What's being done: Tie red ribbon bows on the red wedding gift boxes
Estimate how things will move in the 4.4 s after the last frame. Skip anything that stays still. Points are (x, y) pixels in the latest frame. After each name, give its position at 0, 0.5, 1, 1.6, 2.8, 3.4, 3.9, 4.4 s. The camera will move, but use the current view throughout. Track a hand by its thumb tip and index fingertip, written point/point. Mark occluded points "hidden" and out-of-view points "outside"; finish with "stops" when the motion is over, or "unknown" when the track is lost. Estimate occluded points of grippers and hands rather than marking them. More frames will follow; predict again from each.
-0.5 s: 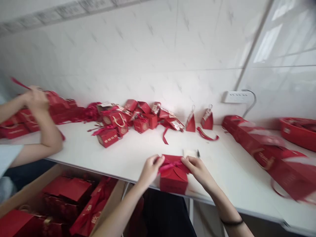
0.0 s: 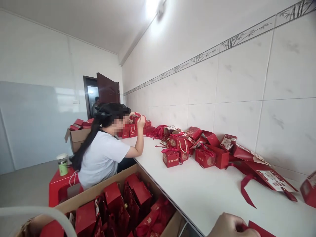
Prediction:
red gift box with ribbon bow: (260, 232) outside outside outside outside outside outside outside
left hand: (252, 233)/outside outside (257, 213)/(252, 215) (257, 229)/(246, 230) outside outside (255, 221)/outside (256, 227)/outside

